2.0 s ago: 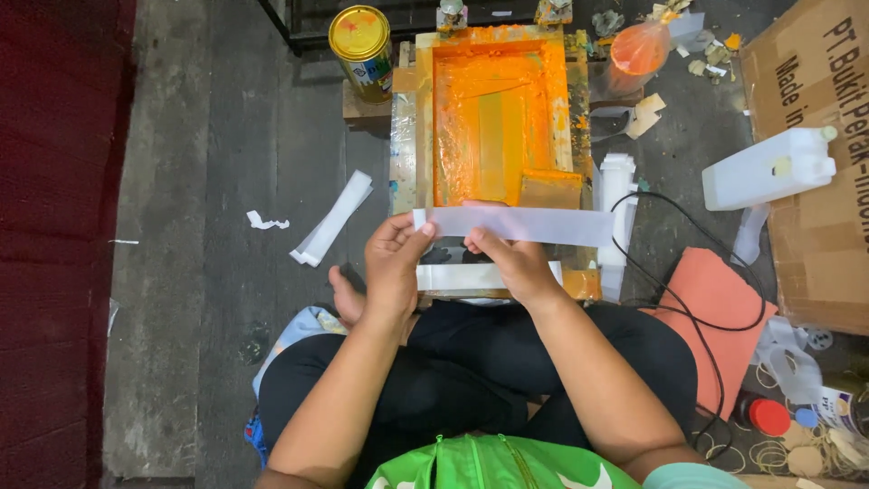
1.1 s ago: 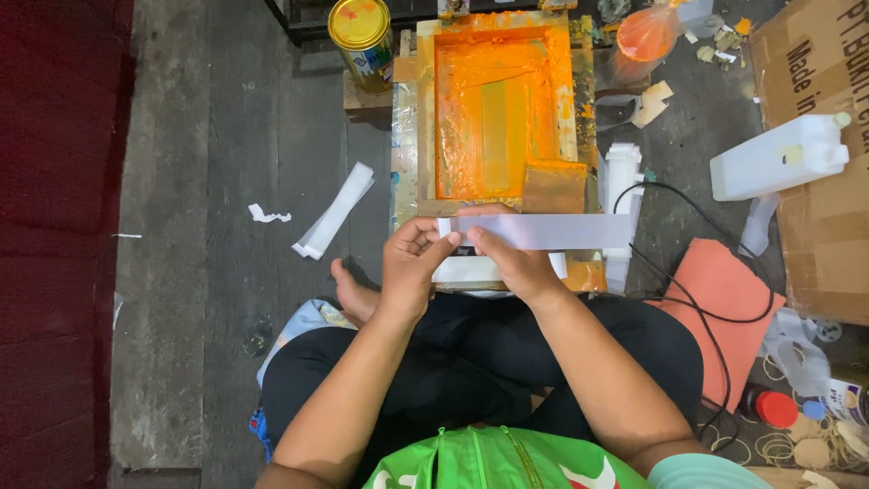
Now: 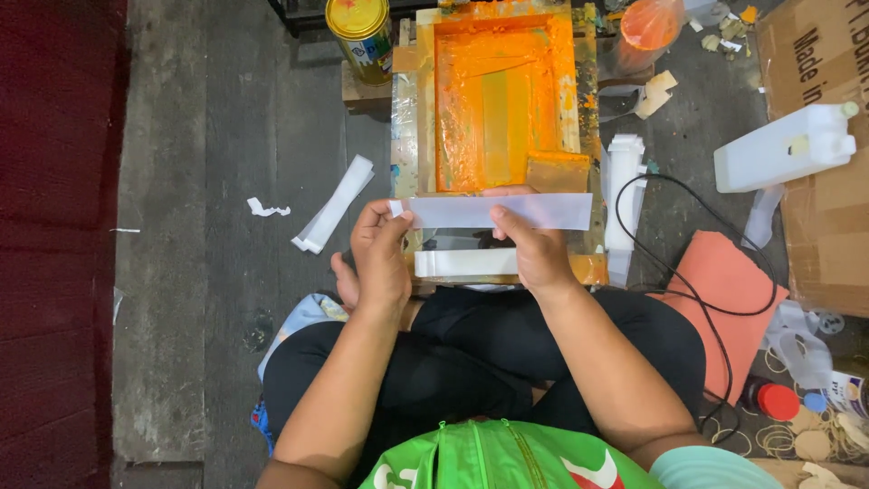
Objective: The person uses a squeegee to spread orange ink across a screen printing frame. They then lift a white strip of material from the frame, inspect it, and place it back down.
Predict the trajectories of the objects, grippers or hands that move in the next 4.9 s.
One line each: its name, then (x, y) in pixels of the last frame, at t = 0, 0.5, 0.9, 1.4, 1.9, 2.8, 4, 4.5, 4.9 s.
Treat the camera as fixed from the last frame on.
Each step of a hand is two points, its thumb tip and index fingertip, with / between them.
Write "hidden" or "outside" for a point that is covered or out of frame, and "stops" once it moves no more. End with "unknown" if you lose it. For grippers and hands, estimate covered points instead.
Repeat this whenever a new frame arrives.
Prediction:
translucent white strip: (492, 212) (469, 207) (456, 203) (444, 203) (432, 201) (407, 214) (408, 225) (418, 218) (429, 213)
left hand: (409, 212)/(401, 208) (387, 210)/(383, 204) (378, 208)/(373, 203) (364, 206)/(360, 200) (356, 206)/(350, 195) (426, 218)/(436, 182) (438, 210)/(449, 192) (421, 207)/(436, 189) (410, 203)/(426, 187)
right hand: (496, 209)/(490, 194) (507, 203)/(506, 187) (518, 197)/(517, 180) (522, 202)/(510, 183) (521, 199)/(511, 181) (496, 213)/(488, 195) (472, 229)/(462, 210) (495, 213)/(487, 193) (511, 202)/(505, 187)

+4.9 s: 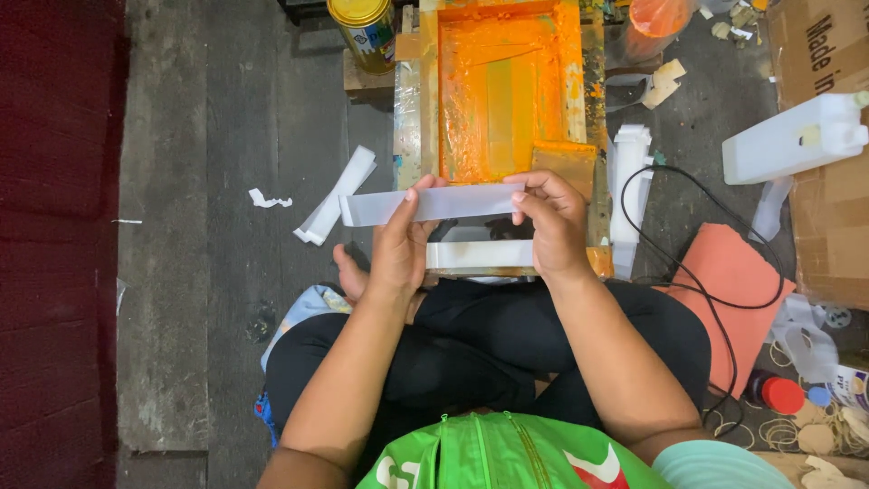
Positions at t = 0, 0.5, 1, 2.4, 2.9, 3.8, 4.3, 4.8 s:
translucent white strip: (432, 204) (445, 196) (463, 185) (478, 167) (476, 172) (502, 193) (525, 214) (532, 215)
left hand: (413, 193)/(429, 177) (393, 187)/(407, 169) (381, 181)/(390, 165) (388, 206)/(380, 171) (393, 191)/(381, 165) (386, 214)/(404, 181) (431, 224)/(454, 195) (464, 224)/(468, 204)
right hand: (516, 193)/(510, 178) (530, 187)/(523, 172) (553, 179)/(546, 163) (584, 194)/(566, 165) (552, 177)/(559, 155) (495, 210)/(491, 166) (487, 215)/(479, 160) (485, 214)/(471, 165)

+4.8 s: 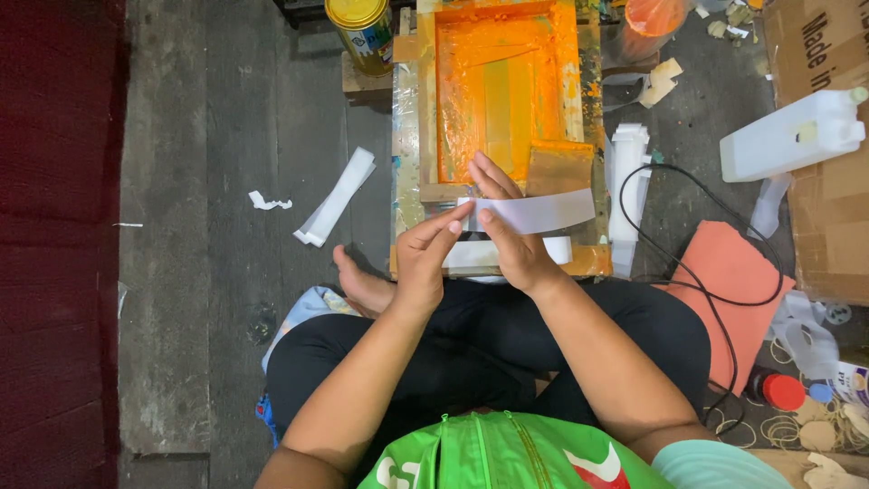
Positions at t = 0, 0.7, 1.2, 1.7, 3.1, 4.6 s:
translucent white strip: (530, 215) (527, 213) (500, 211) (469, 205) (433, 194) (396, 224)
left hand: (462, 223)/(466, 204) (427, 204)/(438, 201) (394, 189)/(409, 198) (364, 186)/(379, 190) (359, 182)/(340, 173) (456, 212)/(461, 182)
right hand: (482, 213)/(469, 165) (489, 208)/(469, 166) (492, 207)/(470, 166) (493, 206)/(471, 167) (494, 201)/(489, 185) (464, 227)/(454, 213)

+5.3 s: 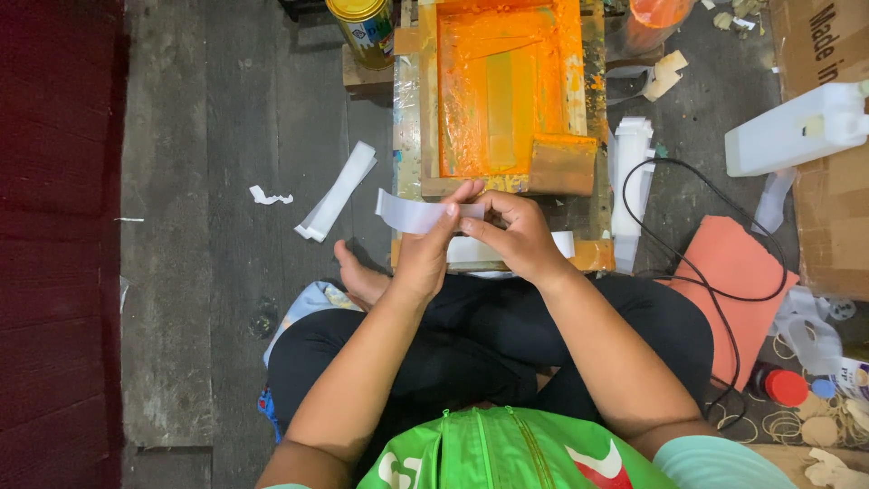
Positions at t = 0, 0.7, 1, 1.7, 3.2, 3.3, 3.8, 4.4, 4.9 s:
translucent white strip: (421, 217) (410, 208) (418, 202) (450, 187) (480, 186) (481, 183) (509, 164) (523, 169) (509, 181)
left hand: (457, 205)/(467, 180) (431, 193)/(448, 172) (416, 187)/(434, 166) (388, 178)/(404, 159) (414, 178)/(415, 169) (415, 178)/(416, 169) (437, 191)/(437, 184) (495, 241)/(496, 233) (507, 255)/(507, 248)
right hand: (459, 222)/(464, 224) (480, 205)/(488, 210) (493, 196)/(504, 205) (535, 184)/(541, 189) (486, 207)/(488, 197) (486, 200)/(489, 195) (516, 180)/(519, 180) (540, 167)/(544, 167) (524, 174)/(528, 171)

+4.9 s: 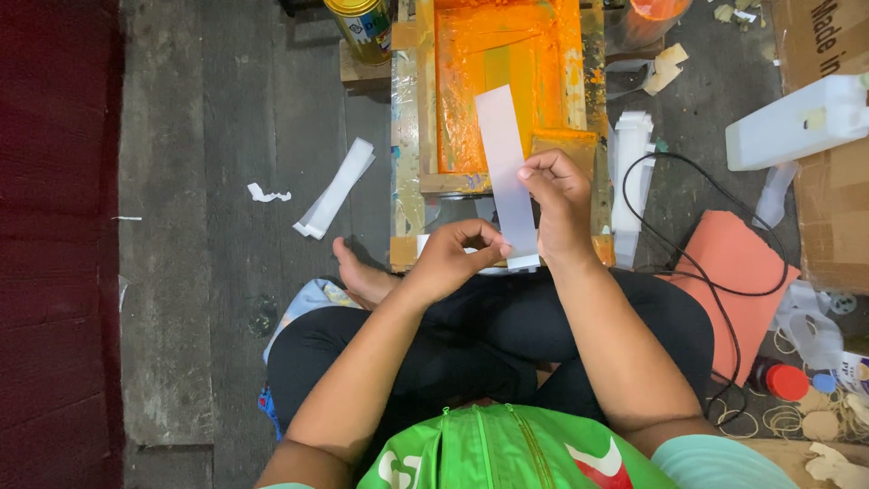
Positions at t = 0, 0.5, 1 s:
translucent white strip: (508, 177) (501, 186) (485, 227)
left hand: (507, 251)/(507, 245) (491, 243)/(493, 231) (463, 255)/(472, 242)
right hand: (523, 170)/(527, 167) (531, 165)/(516, 151) (517, 194)/(521, 135)

